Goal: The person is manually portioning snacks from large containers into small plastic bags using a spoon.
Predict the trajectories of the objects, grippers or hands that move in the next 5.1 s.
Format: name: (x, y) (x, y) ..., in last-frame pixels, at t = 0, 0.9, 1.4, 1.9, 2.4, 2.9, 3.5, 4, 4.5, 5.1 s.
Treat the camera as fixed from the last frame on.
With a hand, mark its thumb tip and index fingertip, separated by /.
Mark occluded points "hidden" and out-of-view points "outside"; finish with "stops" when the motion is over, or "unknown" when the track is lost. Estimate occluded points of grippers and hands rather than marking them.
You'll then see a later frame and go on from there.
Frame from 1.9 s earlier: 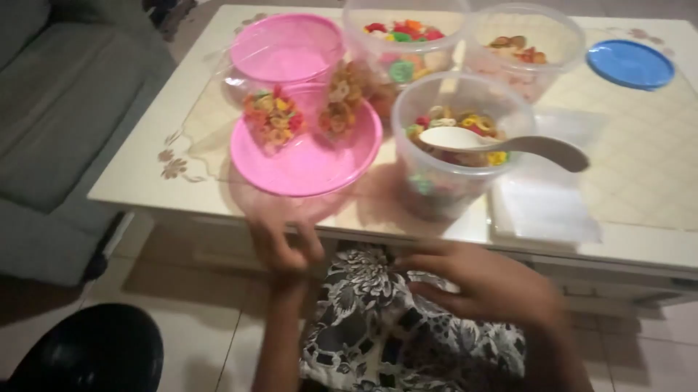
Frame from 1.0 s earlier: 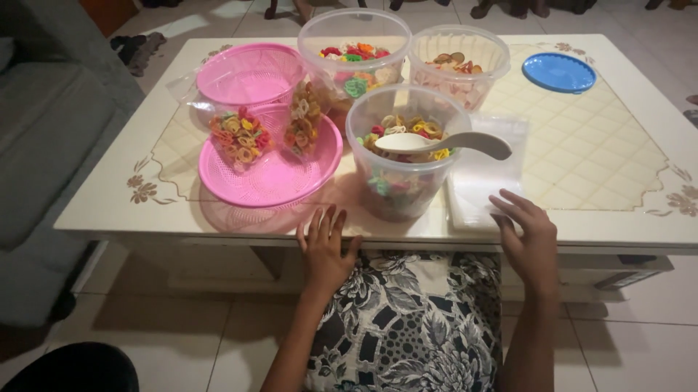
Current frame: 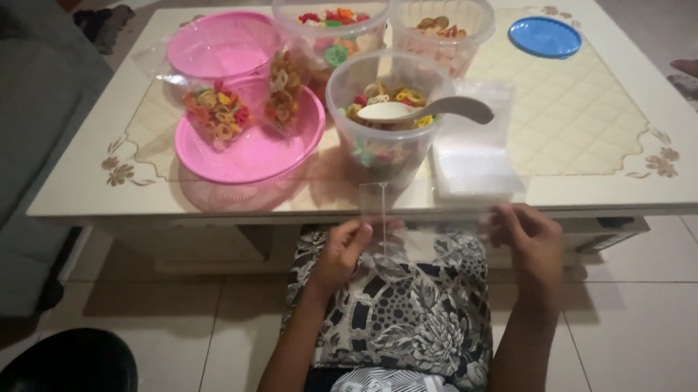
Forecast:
small clear plastic bag: (428, 223) (417, 234) (399, 253) (397, 263) (381, 251) (364, 252) (366, 278) (373, 288) (337, 349) (351, 318)
left hand: (373, 228)/(394, 223) (413, 286)/(401, 268) (418, 302)/(393, 312) (422, 310)/(403, 315) (404, 303)/(393, 324) (402, 295)/(397, 308) (438, 307)/(441, 296) (439, 324)/(420, 291) (346, 352)/(296, 265) (347, 298)/(311, 234)
right hand: (499, 207)/(486, 214) (391, 286)/(416, 266) (413, 293)/(418, 281) (416, 299)/(416, 295) (404, 323)/(396, 271) (395, 301)/(391, 252) (415, 306)/(410, 284) (429, 297)/(416, 281) (399, 381)/(400, 250) (389, 365)/(383, 253)

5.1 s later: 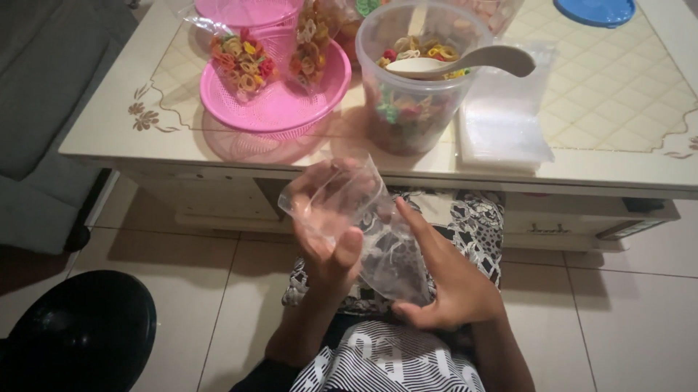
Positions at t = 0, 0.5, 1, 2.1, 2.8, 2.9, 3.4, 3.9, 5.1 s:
cream plastic serving spoon: (457, 65) (457, 65) (457, 65) (457, 11) (443, 50) (446, 51) (470, 74) (478, 33) (449, 62)
small clear plastic bag: (362, 231) (355, 212) (354, 197) (354, 100) (390, 116) (389, 115) (388, 111) (383, 122) (393, 125)
left hand: (358, 229)/(326, 167) (340, 192)/(312, 169) (357, 215)/(328, 142) (389, 103)/(345, 61) (415, 141)/(369, 88) (414, 142)/(369, 91) (419, 144)/(364, 81) (411, 144)/(359, 96) (416, 156)/(369, 97)
right hand: (393, 307)/(396, 200) (387, 289)/(400, 193) (381, 272)/(386, 201) (506, 12)/(482, 5) (510, 34)/(506, 27) (518, 37)/(516, 28) (547, 74)/(550, 63) (530, 38)/(524, 40) (517, 51)/(517, 38)

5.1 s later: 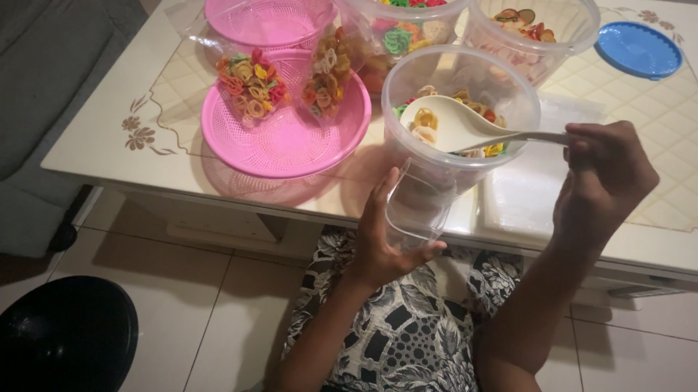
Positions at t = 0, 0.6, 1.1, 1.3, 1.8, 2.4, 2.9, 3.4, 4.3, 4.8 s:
cream plastic serving spoon: (485, 134) (512, 161) (541, 120) (485, 126) (479, 120) (508, 110) (482, 134) (495, 124) (504, 132) (530, 128)
right hand: (569, 141)/(573, 129) (621, 167)/(626, 164) (626, 149)/(609, 154) (548, 139)/(539, 143) (576, 134)/(572, 129) (577, 132)/(553, 139) (548, 146)/(545, 135) (563, 164)/(558, 134) (606, 151)/(616, 151) (655, 182)/(638, 181)

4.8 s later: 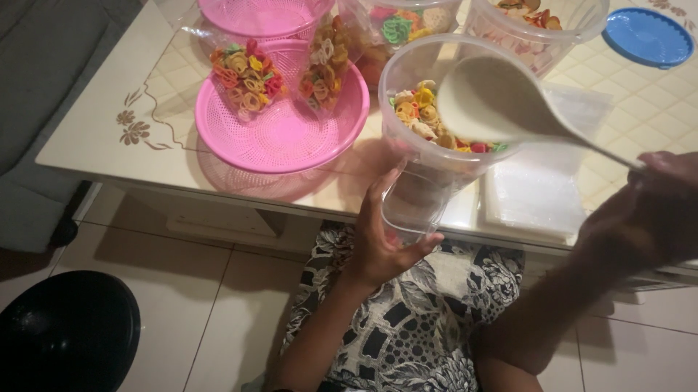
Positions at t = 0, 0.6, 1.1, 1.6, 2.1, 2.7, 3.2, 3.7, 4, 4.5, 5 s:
cream plastic serving spoon: (534, 120) (479, 120) (509, 123) (530, 126) (482, 125) (518, 138) (545, 114) (485, 128) (503, 106) (481, 113) (486, 107)
right hand: (665, 177)/(647, 175) (558, 147)/(555, 127) (605, 169)/(623, 154) (638, 185)/(637, 174) (562, 127)/(560, 121) (622, 169)/(639, 165) (644, 190)/(621, 164) (564, 134)/(562, 131) (585, 151)/(575, 130) (550, 134)/(548, 117) (568, 140)/(565, 119)

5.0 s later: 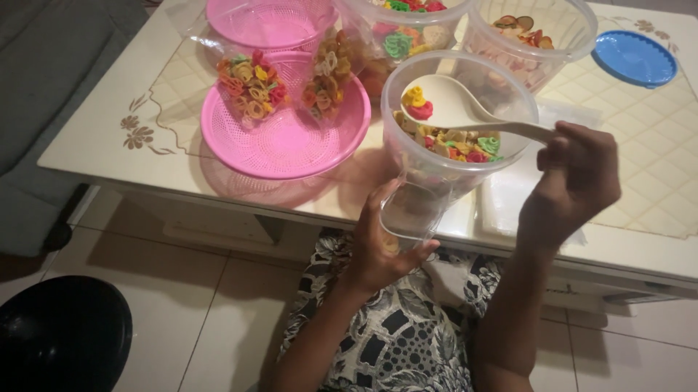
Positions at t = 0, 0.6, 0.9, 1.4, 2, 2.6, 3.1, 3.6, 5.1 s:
cream plastic serving spoon: (482, 119) (509, 168) (542, 119) (481, 131) (492, 128) (518, 172) (474, 132) (494, 127) (486, 132)
right hand: (559, 152)/(556, 132) (621, 175)/(623, 196) (624, 165)/(607, 170) (551, 178)/(557, 145) (580, 161)/(588, 145) (651, 198)/(639, 221) (536, 168)/(534, 142) (571, 171)/(573, 141) (565, 149)/(559, 150)

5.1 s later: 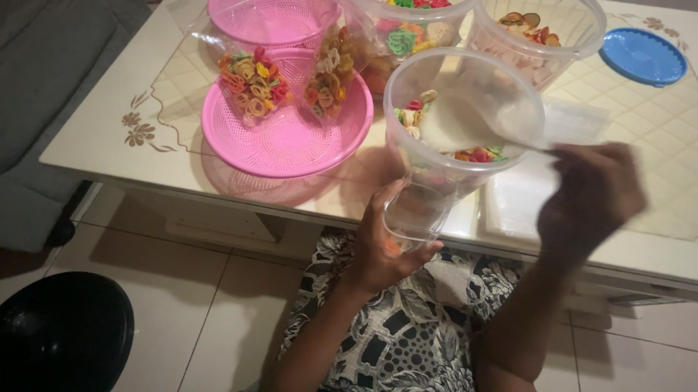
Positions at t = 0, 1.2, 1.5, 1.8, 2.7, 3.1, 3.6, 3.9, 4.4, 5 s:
cream plastic serving spoon: (491, 131) (501, 167) (527, 131) (475, 138) (480, 137) (506, 130) (525, 156) (524, 164) (469, 145) (481, 130)
right hand: (572, 148)/(566, 150) (625, 214)/(628, 185) (625, 177)/(618, 174) (550, 163)/(549, 150) (552, 154)/(551, 143) (591, 155)/(598, 151) (633, 190)/(643, 182) (636, 205)/(644, 201) (537, 166)/(529, 172) (574, 139)/(574, 142)

